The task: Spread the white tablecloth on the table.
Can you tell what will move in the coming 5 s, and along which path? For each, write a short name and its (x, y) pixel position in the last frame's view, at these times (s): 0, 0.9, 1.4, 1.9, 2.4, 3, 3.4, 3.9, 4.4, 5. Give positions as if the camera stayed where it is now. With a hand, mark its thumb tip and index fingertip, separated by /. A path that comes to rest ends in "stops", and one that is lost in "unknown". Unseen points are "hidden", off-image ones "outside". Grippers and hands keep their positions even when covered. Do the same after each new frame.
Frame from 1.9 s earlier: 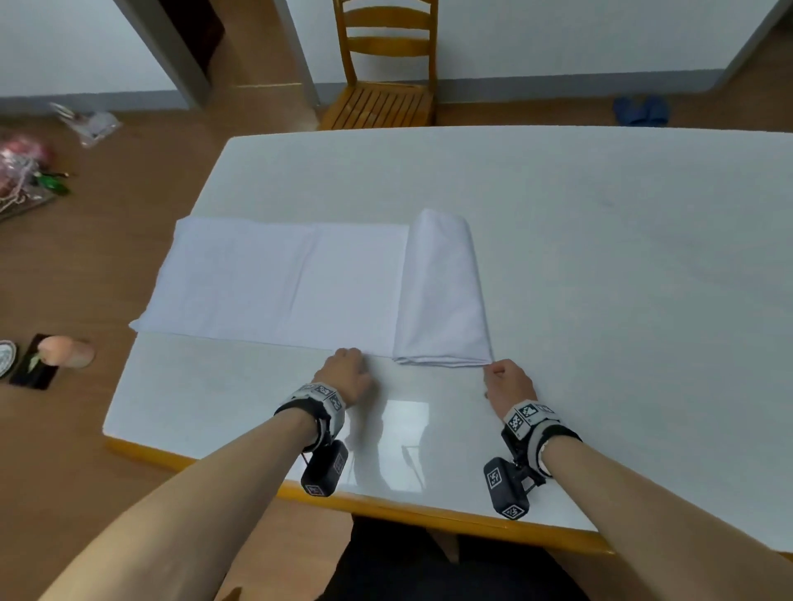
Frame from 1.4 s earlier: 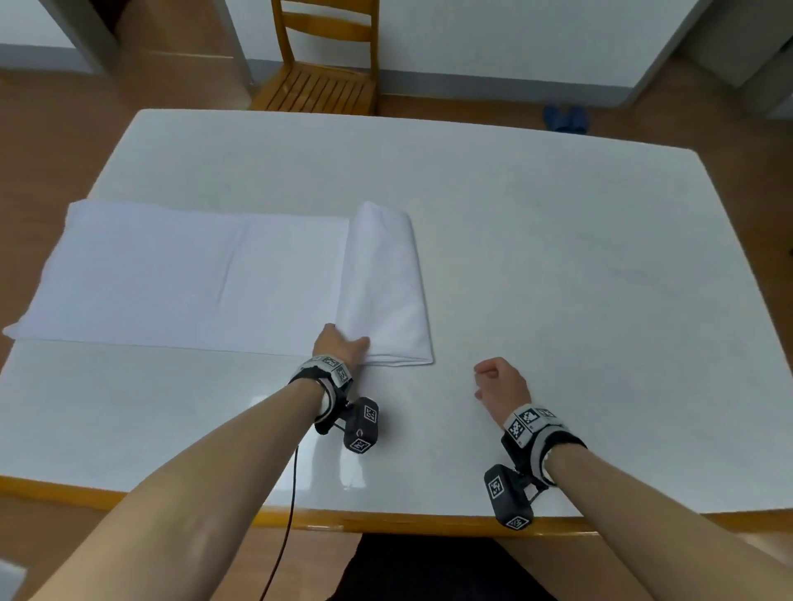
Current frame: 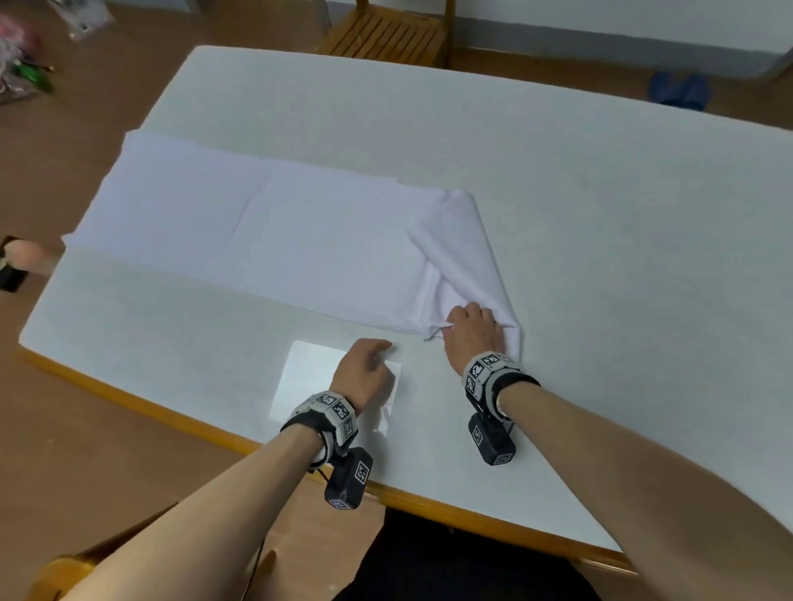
white tablecloth: (304, 242) (375, 250) (456, 268) (479, 276) (457, 271) (484, 282) (591, 291) (644, 307) (633, 307) (685, 311)
left hand: (388, 363)/(389, 347) (528, 342)/(511, 337) (653, 341)/(643, 330) (669, 399)/(648, 375) (613, 404)/(611, 374) (697, 394)/(682, 377) outside/(780, 398) outside outside outside
right hand: (445, 330)/(454, 323) (637, 396)/(637, 381) (715, 403)/(715, 385) (757, 397)/(764, 384) (702, 385)/(705, 385) outside outside outside outside outside

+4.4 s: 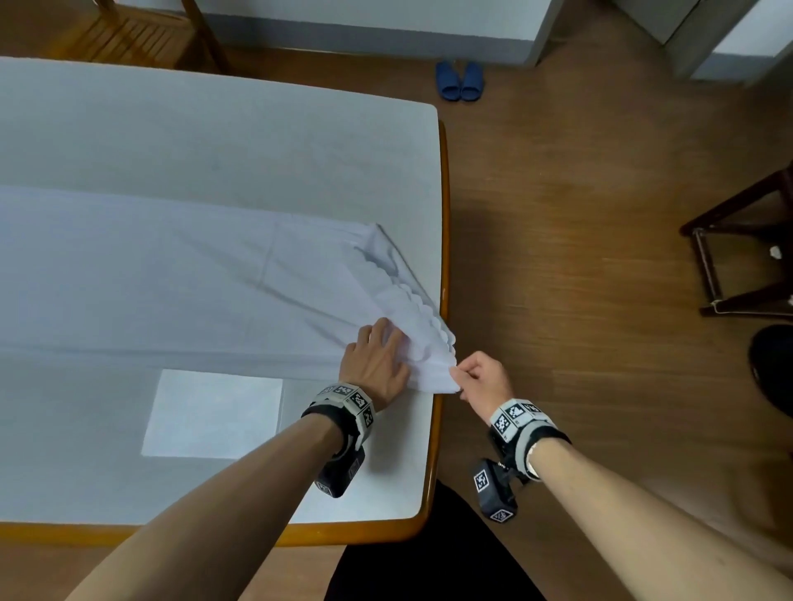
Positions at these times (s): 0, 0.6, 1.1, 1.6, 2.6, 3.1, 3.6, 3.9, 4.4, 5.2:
white tablecloth: (130, 280) (137, 282) (99, 286) (40, 279) (99, 269) (103, 270) (104, 286) (116, 295) (71, 307) (85, 318)
left hand: (406, 363)/(401, 331) (425, 356)/(428, 330) (419, 400)/(401, 362) (386, 340)/(380, 324) (409, 296)/(408, 301) (405, 287)/(415, 286) (376, 480)/(367, 483) (363, 562)/(366, 556) outside (410, 439)/(384, 426)
right hand: (454, 370)/(459, 375) (466, 306)/(472, 304) (446, 284)/(451, 285) (457, 242)/(458, 223) (422, 261)/(429, 253) (419, 241)/(405, 241) (389, 251)/(391, 250) (396, 240)/(394, 232) (398, 338)/(385, 324) (402, 356)/(398, 346)

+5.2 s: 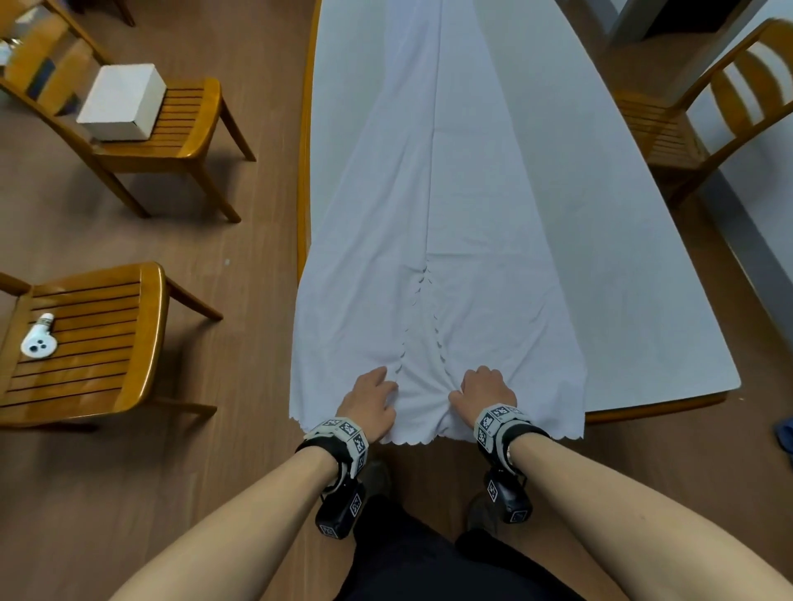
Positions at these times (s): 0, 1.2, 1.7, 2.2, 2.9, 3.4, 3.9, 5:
white tablecloth: (434, 167) (460, 160) (493, 171) (510, 191) (515, 164) (515, 164) (515, 164) (476, 138)
left hand: (388, 405)/(394, 383) (591, 329)/(575, 306) (602, 328)/(580, 315) (690, 414)/(664, 380) (741, 326)/(709, 310) (770, 189)/(730, 183) (683, 105)/(652, 106) (547, 88)/(537, 105)
right hand: (458, 389)/(464, 386) (705, 327)/(697, 331) (750, 347)/(741, 353) (765, 379)/(758, 385) outside outside/(783, 182) (718, 97)/(704, 98) (529, 58)/(511, 60)

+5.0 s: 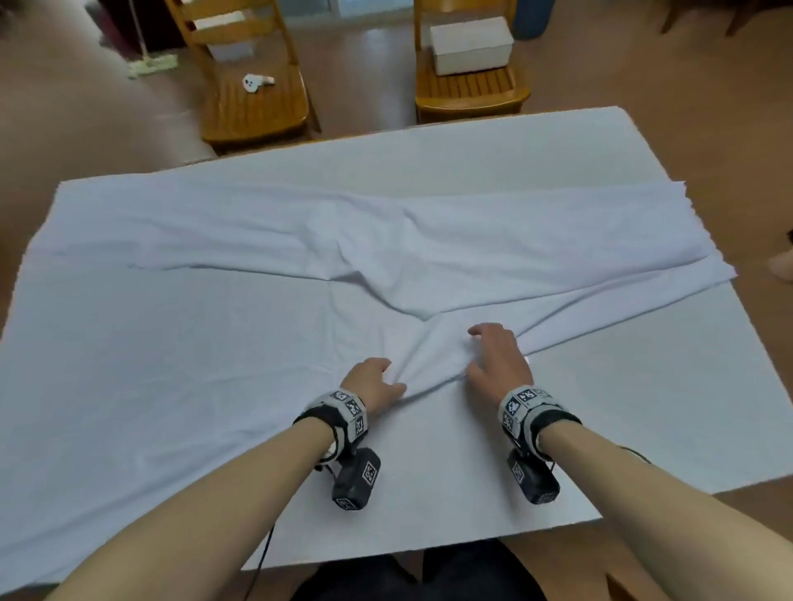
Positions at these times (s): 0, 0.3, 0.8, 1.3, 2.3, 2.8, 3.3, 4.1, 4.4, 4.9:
white tablecloth: (335, 297) (329, 309) (287, 340) (292, 360) (388, 345) (425, 304) (521, 298) (613, 369) (622, 393) (687, 391)
left hand: (404, 388)/(390, 380) (411, 436)/(388, 427) (411, 485)/(403, 466) (403, 514)/(417, 515) (568, 449)/(561, 450) (631, 377)/(587, 368) (735, 392)/(725, 399) outside outside outside
right hand: (478, 367)/(473, 338) (454, 383)/(429, 376) (497, 424)/(496, 418) (556, 467)/(561, 467) (637, 465)/(626, 446) (759, 481)/(736, 454) outside/(778, 384) outside/(746, 377) outside outside

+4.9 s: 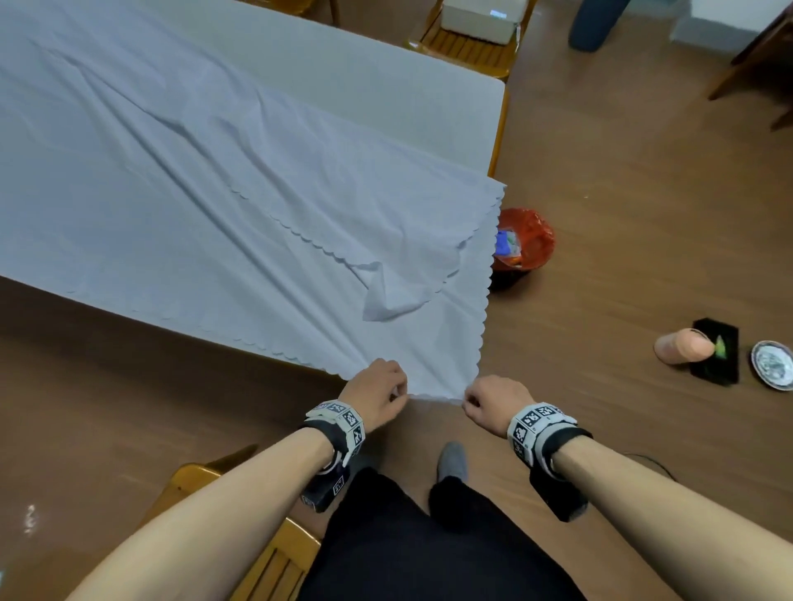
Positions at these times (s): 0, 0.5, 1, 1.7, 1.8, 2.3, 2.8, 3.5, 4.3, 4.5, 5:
white tablecloth: (198, 180) (228, 176) (232, 136) (320, 72) (341, 48) (331, 55) (288, 101) (296, 108) (312, 82) (314, 90) (286, 93)
left hand: (406, 393)/(401, 396) (430, 355)/(422, 360) (394, 269)/(363, 270) (482, 120)/(465, 132) (506, 108)/(491, 118) (497, 144)/(493, 141) (471, 146)/(451, 143) (477, 115)/(453, 122) (494, 47)/(478, 82) (492, 56)/(485, 68) (526, 40)/(538, 47)
right hand: (467, 400)/(480, 411) (528, 353)/(522, 360) (520, 250)/(514, 256) (548, 139)/(536, 141) (555, 129)/(546, 132) (529, 113)/(521, 117) (494, 90)/(476, 94) (465, 83)/(454, 98) (488, 26)/(483, 31) (488, 15)/(479, 20) (456, 41)/(451, 49)

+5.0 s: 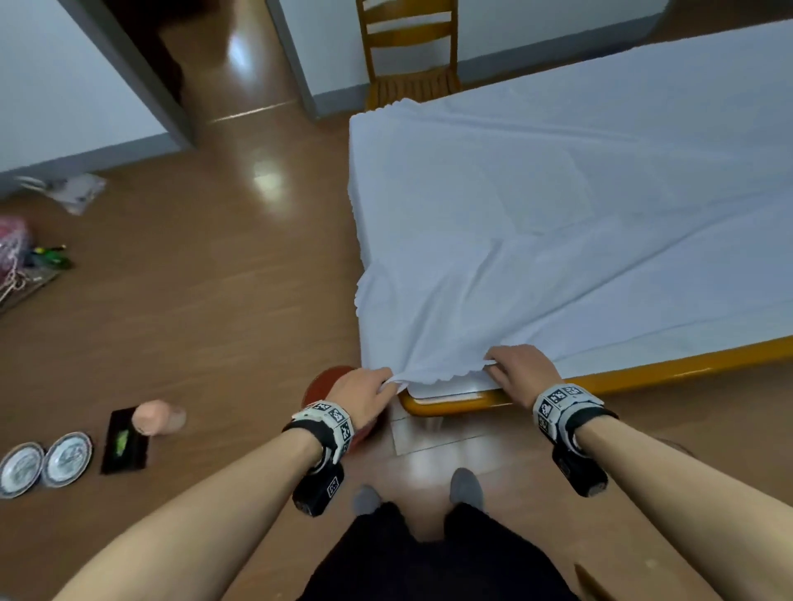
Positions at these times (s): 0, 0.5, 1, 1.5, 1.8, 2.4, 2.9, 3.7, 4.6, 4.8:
white tablecloth: (582, 198) (586, 206) (594, 214) (624, 194) (624, 194) (645, 183) (639, 201) (716, 187) (781, 190) outside
left hand: (397, 381)/(380, 395) (414, 453)/(407, 451) (464, 461)/(451, 447) (637, 382)/(626, 379) (739, 338)/(728, 334) outside outside/(783, 223) outside outside outside
right hand: (485, 365)/(488, 364) (503, 422)/(511, 428) (531, 438)/(532, 435) (728, 385)/(711, 379) outside outside outside outside outside outside

